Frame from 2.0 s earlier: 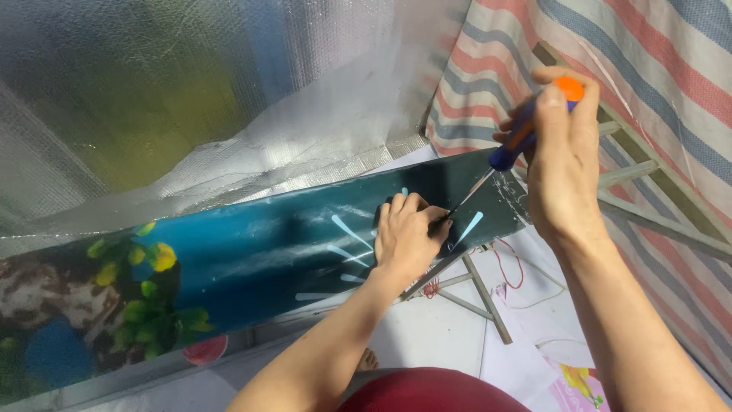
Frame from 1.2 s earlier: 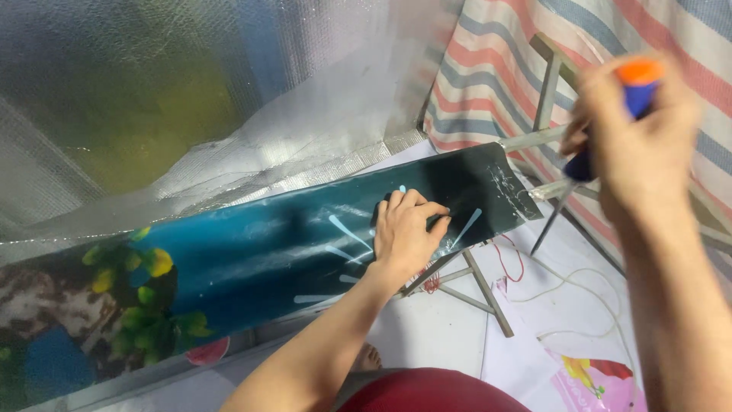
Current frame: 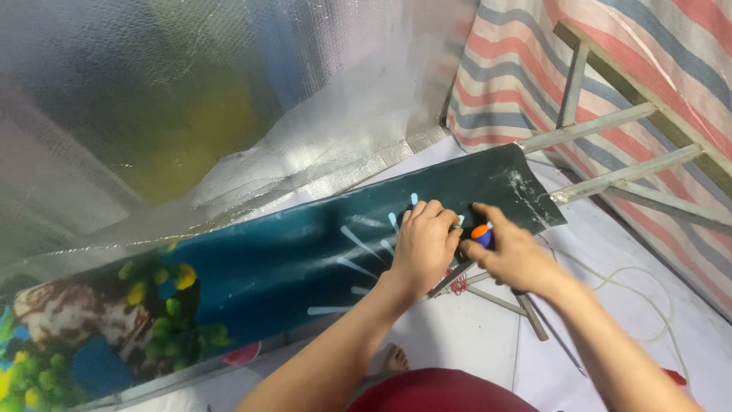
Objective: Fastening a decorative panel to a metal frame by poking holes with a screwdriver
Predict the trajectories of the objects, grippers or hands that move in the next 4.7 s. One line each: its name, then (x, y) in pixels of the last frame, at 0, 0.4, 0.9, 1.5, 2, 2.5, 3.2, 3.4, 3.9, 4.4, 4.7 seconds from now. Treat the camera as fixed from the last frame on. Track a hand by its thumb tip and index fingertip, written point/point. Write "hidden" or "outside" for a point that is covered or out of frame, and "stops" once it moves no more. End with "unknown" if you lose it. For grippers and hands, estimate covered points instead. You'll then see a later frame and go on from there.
blue and orange screwdriver: (485, 240) (455, 237) (349, 270) (89, 240) outside outside outside outside outside outside outside
left hand: (458, 232)/(453, 226) (367, 278)/(335, 239) (334, 306)/(301, 254) (120, 349)/(70, 319) outside outside outside outside outside outside outside
right hand: (463, 243)/(472, 209) (424, 239)/(417, 215) (305, 200)/(316, 244) (97, 185)/(83, 220) outside outside outside outside outside outside outside

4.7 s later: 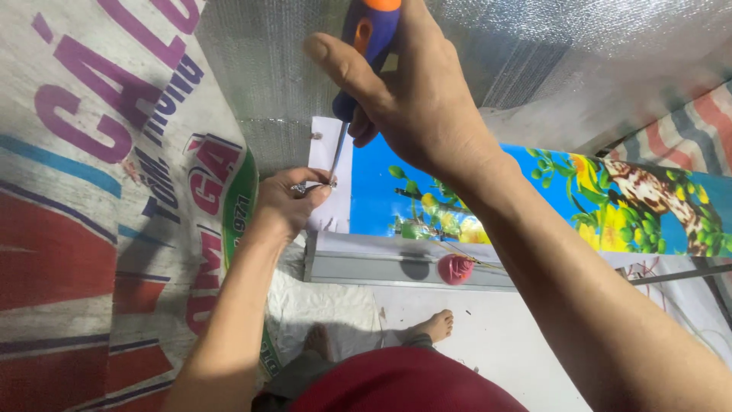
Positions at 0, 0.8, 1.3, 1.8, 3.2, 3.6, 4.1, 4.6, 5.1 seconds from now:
blue and orange screwdriver: (355, 80) (353, 64) (366, 64) (364, 57) (357, 56) (357, 55) (348, 65) stops
right hand: (319, 43)/(366, 50) (316, 66)/(352, 55) (334, 66)/(366, 58) (332, 70)/(349, 61) (343, 73)/(350, 64) (341, 72)/(356, 69) (334, 81)/(349, 80) (332, 79)/(346, 75) (327, 87)/(355, 80)

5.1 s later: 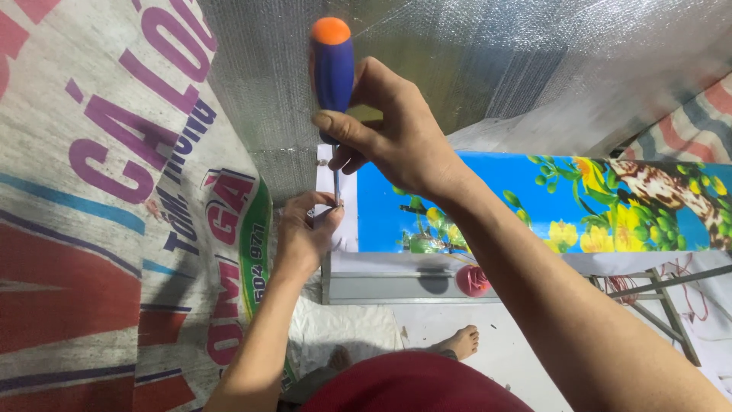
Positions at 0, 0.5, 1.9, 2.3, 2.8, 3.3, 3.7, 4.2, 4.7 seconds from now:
blue and orange screwdriver: (333, 97) (336, 95) (327, 96) (336, 103) (333, 101) (315, 108) (344, 104) (333, 107) (327, 108)
right hand: (318, 118)/(344, 109) (317, 116)/(332, 101) (320, 121)/(323, 100) (316, 128)/(345, 112) (326, 127)/(324, 123) (306, 135)/(327, 135) (317, 127)/(347, 114) (319, 132)/(335, 125) (318, 140)/(324, 128)

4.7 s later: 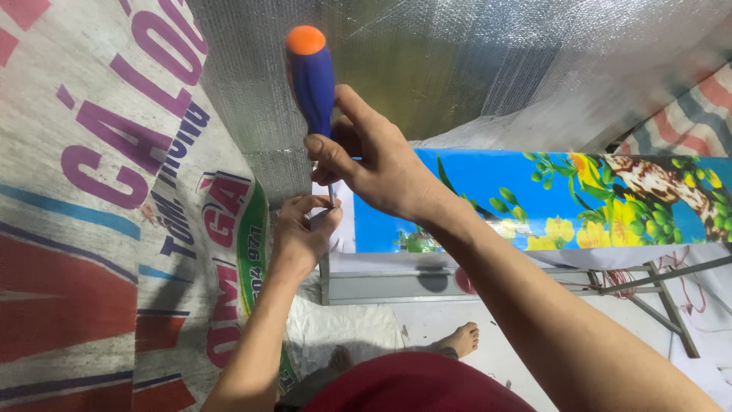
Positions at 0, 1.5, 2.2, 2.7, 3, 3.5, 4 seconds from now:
blue and orange screwdriver: (318, 110) (330, 113) (331, 115) (342, 111) stops
right hand: (310, 142)/(316, 130) (319, 149)/(307, 130) (318, 151)/(313, 130) (326, 146)/(330, 131) (334, 144)/(319, 124) (335, 144)/(329, 129) (328, 144)/(336, 130)

